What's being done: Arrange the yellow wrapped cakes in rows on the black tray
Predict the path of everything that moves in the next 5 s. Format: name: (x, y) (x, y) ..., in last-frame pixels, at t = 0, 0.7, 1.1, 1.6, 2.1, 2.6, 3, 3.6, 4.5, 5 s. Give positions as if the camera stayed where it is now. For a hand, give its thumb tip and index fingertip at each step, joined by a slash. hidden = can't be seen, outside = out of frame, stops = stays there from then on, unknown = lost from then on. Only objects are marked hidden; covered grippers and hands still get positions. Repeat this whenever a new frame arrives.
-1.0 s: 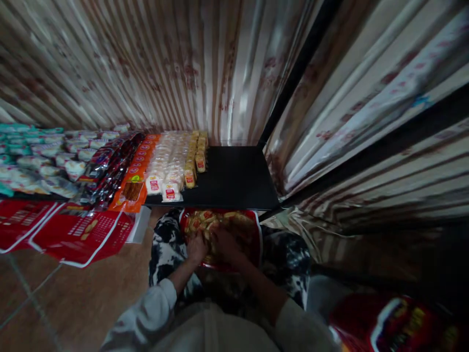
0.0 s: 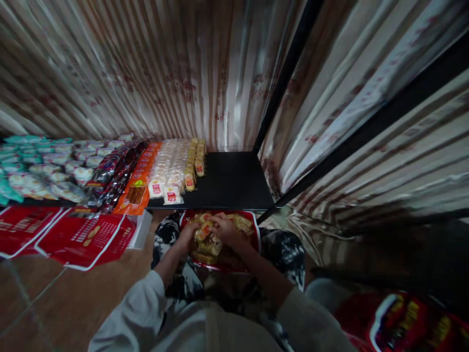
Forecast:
yellow wrapped cake: (205, 230) (202, 206) (207, 182) (200, 170) stops
yellow wrapped cake: hidden hidden hidden hidden hidden hidden hidden hidden (211, 216) (206, 185)
right hand: (211, 229)/(207, 221) (209, 212)/(206, 202) (209, 186)/(209, 180) (206, 175)/(204, 170) (205, 178)/(204, 172) (207, 181)/(207, 175) (217, 213)/(213, 210) (224, 245)/(218, 240) (214, 221)/(212, 217) (208, 187)/(209, 185)

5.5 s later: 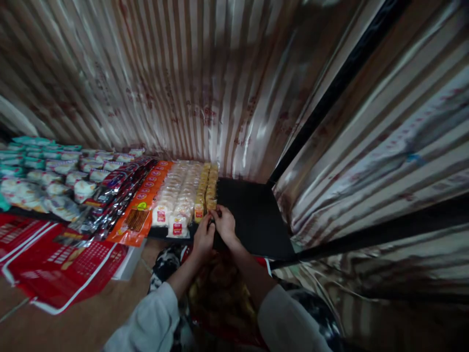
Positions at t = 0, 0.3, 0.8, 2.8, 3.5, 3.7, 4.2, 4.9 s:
yellow wrapped cake: hidden hidden hidden (214, 263) (212, 218) (210, 215) stops
left hand: (211, 225)/(212, 215) (211, 225)/(212, 216) (208, 224)/(212, 215) (207, 267)/(208, 260) (208, 236)/(209, 225) (206, 235)/(209, 223) stops
right hand: (213, 210)/(214, 209) (213, 212)/(214, 207) (212, 214)/(212, 209) (217, 269)/(215, 260) (215, 223)/(215, 213) (213, 220)/(213, 210) stops

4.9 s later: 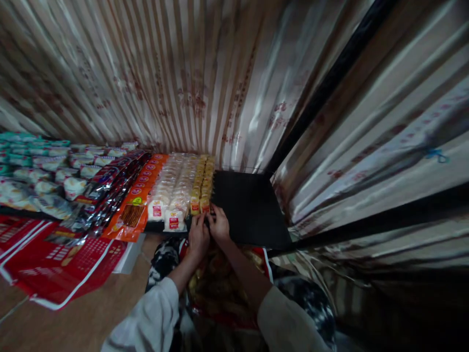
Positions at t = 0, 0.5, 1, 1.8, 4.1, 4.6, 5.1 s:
yellow wrapped cake: hidden hidden (222, 267) (233, 234) (220, 167) stops
left hand: (203, 225)/(206, 212) (209, 257)/(217, 253) (214, 269)/(213, 260) (228, 243)/(226, 232) (231, 198)/(233, 199) (232, 264)/(232, 262) (224, 268)/(220, 267)
right hand: (209, 213)/(209, 204) (222, 245)/(217, 241) (226, 266)/(222, 256) (233, 241)/(231, 238) (232, 195)/(228, 190) (247, 263)/(238, 257) (232, 266)/(226, 258)

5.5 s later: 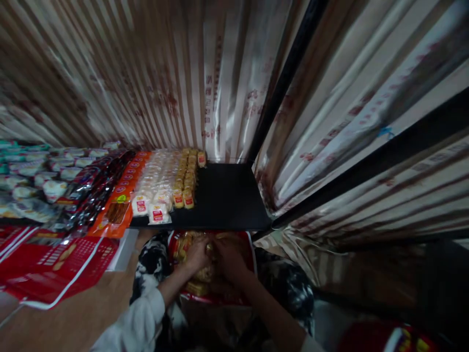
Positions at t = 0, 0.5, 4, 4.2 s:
yellow wrapped cake: (210, 248) (214, 214) (203, 162) (203, 162)
left hand: (206, 252)/(213, 243) (211, 209)/(216, 199) (196, 246)/(195, 244) (197, 250)/(193, 242)
right hand: (219, 251)/(210, 240) (217, 215)/(214, 209) (209, 250)/(204, 248) (209, 258)/(207, 257)

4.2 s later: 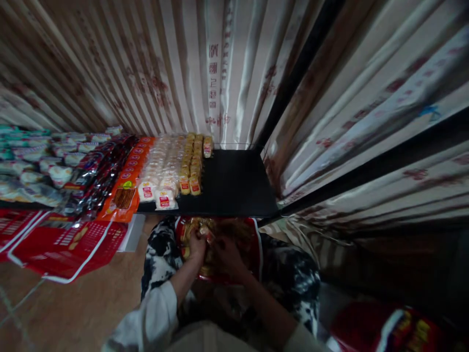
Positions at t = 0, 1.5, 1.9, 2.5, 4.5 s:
yellow wrapped cake: (205, 234) (208, 151) stops
right hand: (216, 242)/(214, 242) (212, 156)/(212, 154) (210, 154)/(213, 148) (212, 157)/(211, 149) (221, 234)/(222, 240)

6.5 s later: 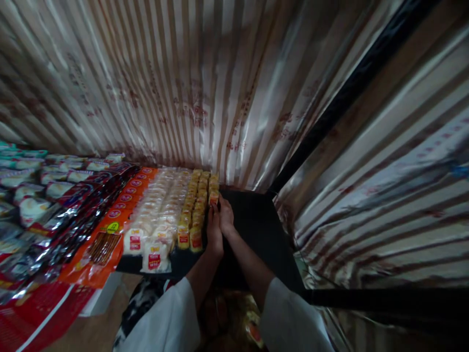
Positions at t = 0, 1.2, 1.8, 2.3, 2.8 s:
yellow wrapped cake: hidden hidden hidden (217, 316) (227, 285)
left hand: (215, 213)/(213, 205) (217, 289)/(225, 288) unknown
right hand: (215, 204)/(215, 194) (225, 281)/(215, 268) unknown

